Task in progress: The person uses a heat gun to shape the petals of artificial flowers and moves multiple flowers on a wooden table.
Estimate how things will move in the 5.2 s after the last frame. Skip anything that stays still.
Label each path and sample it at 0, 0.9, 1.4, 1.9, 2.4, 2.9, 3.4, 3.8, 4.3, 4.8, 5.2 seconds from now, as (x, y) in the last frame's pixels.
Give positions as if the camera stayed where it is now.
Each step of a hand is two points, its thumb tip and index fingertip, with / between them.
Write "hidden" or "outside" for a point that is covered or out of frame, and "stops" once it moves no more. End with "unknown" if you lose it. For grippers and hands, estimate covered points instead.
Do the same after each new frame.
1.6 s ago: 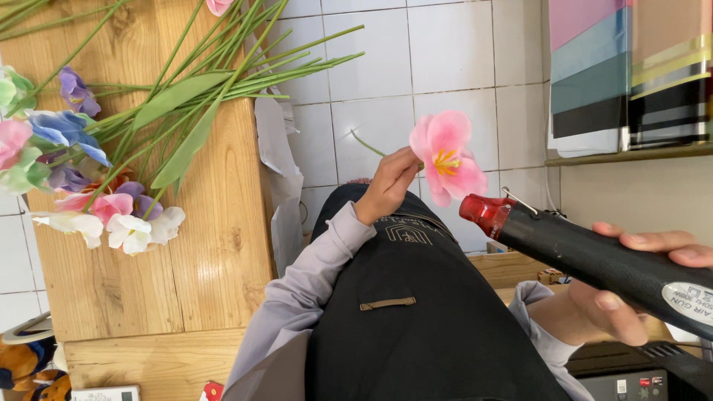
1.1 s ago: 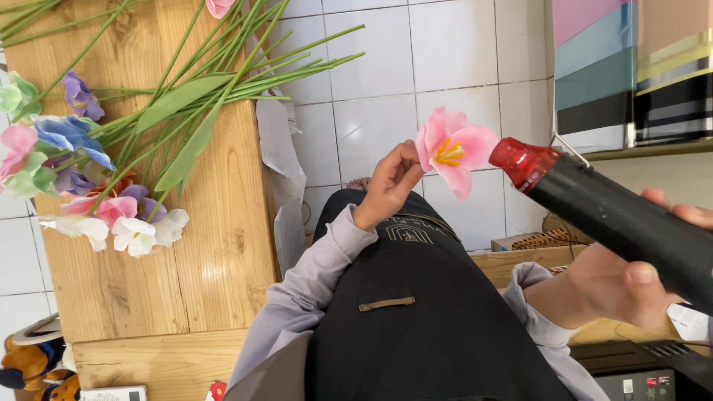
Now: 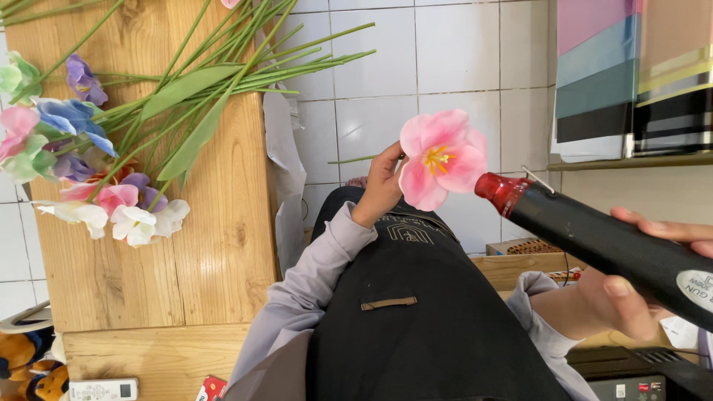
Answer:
black heat gun with red nozzle: (604, 242) (607, 222) (610, 215) (604, 219) (605, 215) (594, 229) (601, 227) (599, 228) (595, 229) (594, 229) (583, 241)
left hand: (419, 160)/(425, 151) (420, 162)/(427, 169) (418, 160)/(424, 171) (416, 160)/(421, 171) (416, 163)/(421, 170) (415, 164)/(422, 171) (417, 164)/(421, 171) (418, 163)/(424, 170) stops
right hand: (622, 281)/(700, 241) (620, 254)/(695, 219) (625, 252)/(702, 218) (610, 250)/(690, 223) (609, 248)/(690, 218) (600, 250)/(679, 228) (596, 247)/(682, 233) (590, 245)/(673, 234) (582, 247)/(667, 233) (579, 247)/(662, 233) (561, 259)/(647, 239)

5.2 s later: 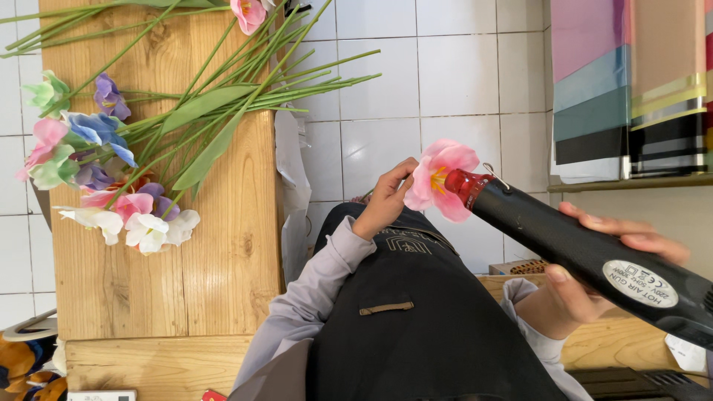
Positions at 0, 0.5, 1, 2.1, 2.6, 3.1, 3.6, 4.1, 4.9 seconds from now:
pink artificial flower with green stem: (440, 178) (442, 180) (442, 179) (443, 177) (393, 166) (412, 169) (410, 174) (419, 184) (432, 173)
black heat gun with red nozzle: (575, 246) (595, 231) (591, 243) (594, 235) (605, 231) (604, 235) (600, 252) (581, 257) (570, 251)
left hand: (417, 174)/(427, 180) (417, 174)/(428, 180) (417, 173)/(426, 180) (418, 172)/(427, 179) (409, 176)/(416, 162) (400, 180)/(404, 178) (401, 183)/(400, 183) (408, 184)/(409, 175) (410, 179)/(403, 196)
right hand: (555, 264)/(634, 243) (585, 250)/(662, 239) (577, 257)/(653, 248) (586, 252)/(661, 241) (616, 260)/(677, 228) (629, 266)/(684, 231) (619, 285)/(679, 245) (575, 278)/(640, 248) (569, 274)/(630, 241)

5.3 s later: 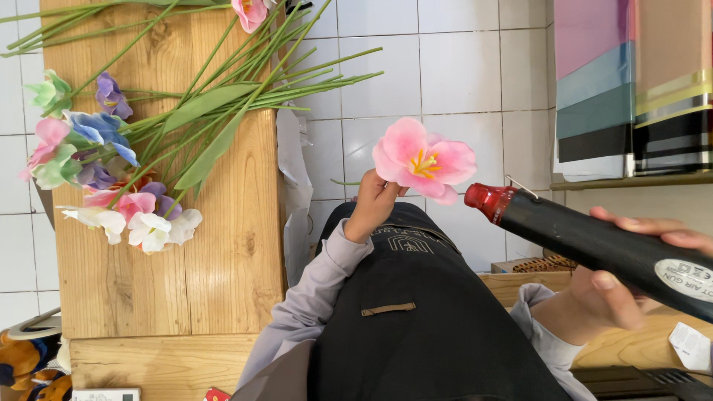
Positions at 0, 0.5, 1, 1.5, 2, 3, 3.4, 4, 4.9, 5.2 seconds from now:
black heat gun with red nozzle: (596, 243) (596, 247) (573, 257) (570, 259) (574, 248) (576, 249) (577, 241) (575, 248) (584, 234) (584, 230)
left hand: (400, 176)/(394, 193) (412, 182)/(410, 185) (416, 178)/(400, 187) (413, 174)/(398, 184) (404, 172)/(392, 181) (406, 177)/(398, 176) (411, 178)/(402, 174) (405, 178)/(400, 173) (401, 174)/(392, 183) (399, 174)/(389, 183)
right hand: (602, 273)/(669, 240) (612, 281)/(681, 244) (585, 287)/(651, 253) (577, 287)/(642, 255) (573, 272)/(642, 242) (574, 269)/(646, 246) (581, 264)/(652, 236) (574, 270)/(644, 242) (592, 271)/(669, 231) (590, 262)/(666, 230)

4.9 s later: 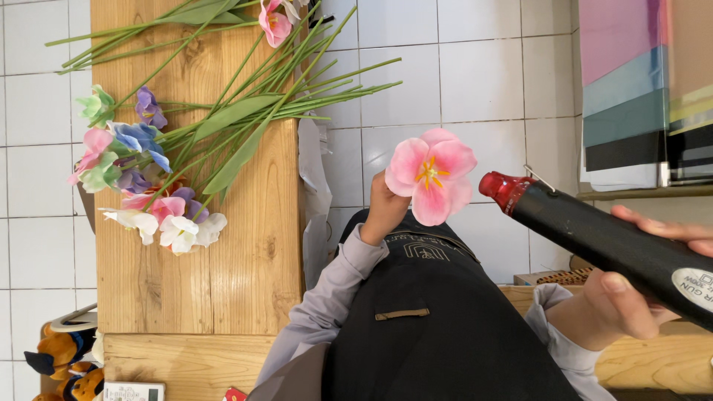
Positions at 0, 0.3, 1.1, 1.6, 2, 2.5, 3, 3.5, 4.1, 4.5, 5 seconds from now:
pink artificial flower with green stem: (430, 175) (428, 175) (415, 160) (409, 158) (407, 154) (405, 153) (406, 149) (400, 139) (385, 132) stops
black heat gun with red nozzle: (606, 242) (605, 238) (574, 194) (559, 182) (547, 184) (559, 177) (568, 181) (574, 184) (566, 182) (568, 171) (579, 171)
left hand: (417, 180)/(408, 189) (416, 180)/(406, 189) (418, 175)/(406, 183) (419, 175)/(408, 180) (418, 172)/(408, 174) (418, 168)/(409, 168) (417, 166)/(409, 164) (416, 164)/(411, 159) (405, 158)/(407, 156) stops
right hand: (614, 280)/(697, 239) (612, 271)/(693, 238) (594, 210)/(605, 179) (585, 197)/(591, 167) (571, 196)/(574, 169) (585, 190)/(591, 161) (590, 197)/(602, 167) (594, 202)/(610, 172) (565, 201)/(609, 169) (565, 187)/(612, 156) (580, 188)/(627, 157)

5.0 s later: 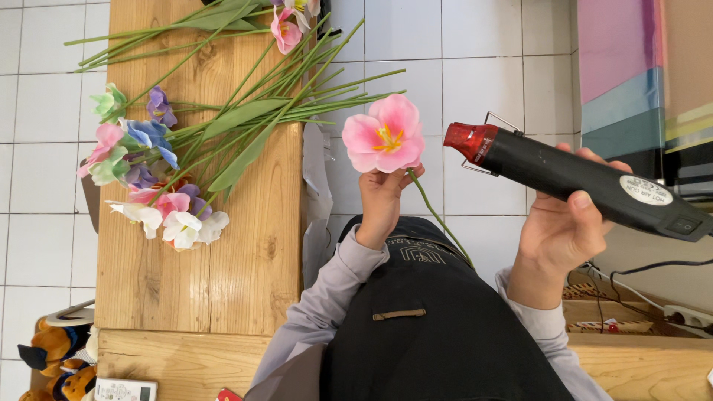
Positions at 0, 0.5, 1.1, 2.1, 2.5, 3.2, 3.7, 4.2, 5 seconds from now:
pink artificial flower with green stem: (384, 136) (386, 143) (389, 135) (388, 126) (393, 128) (399, 133) (399, 132) (397, 139) (407, 181)
black heat gun with red nozzle: (574, 178) (561, 191) (570, 186) (549, 194) (548, 177) (548, 172) (554, 179) (551, 192) (586, 189)
left hand: (403, 163)/(407, 157) (401, 154)/(402, 151) (399, 160)/(410, 156) (390, 155)/(401, 164) (393, 158)/(408, 167) (401, 161)/(416, 167) (398, 161)/(413, 171) (396, 164)/(396, 182) (409, 146)/(396, 157)
right hand: (575, 195)/(620, 165) (566, 210)/(601, 174) (582, 202)/(617, 170) (555, 210)/(584, 178) (552, 192)/(582, 162) (551, 188)/(586, 157) (551, 195)/(592, 165) (557, 206)/(591, 179) (604, 207)/(634, 174)

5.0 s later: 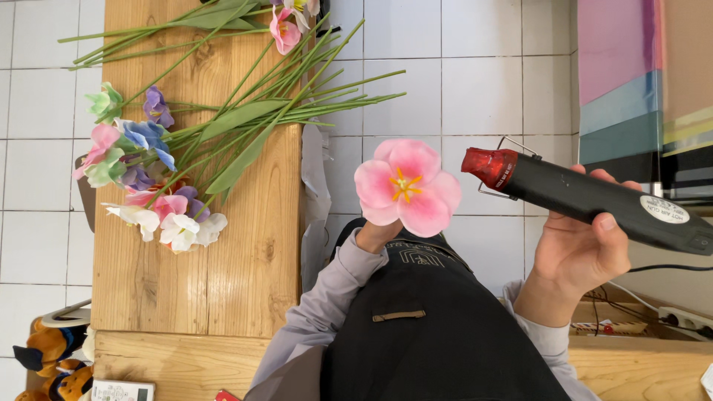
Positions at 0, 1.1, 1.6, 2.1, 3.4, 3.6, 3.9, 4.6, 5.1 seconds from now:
pink artificial flower with green stem: (405, 186) hidden outside (273, 2) (251, 27) (233, 23) (237, 32) (270, 63) (281, 100)
black heat gun with red nozzle: (585, 198) hidden hidden (560, 181) (550, 177) (553, 179) (544, 171) (536, 175) (539, 185)

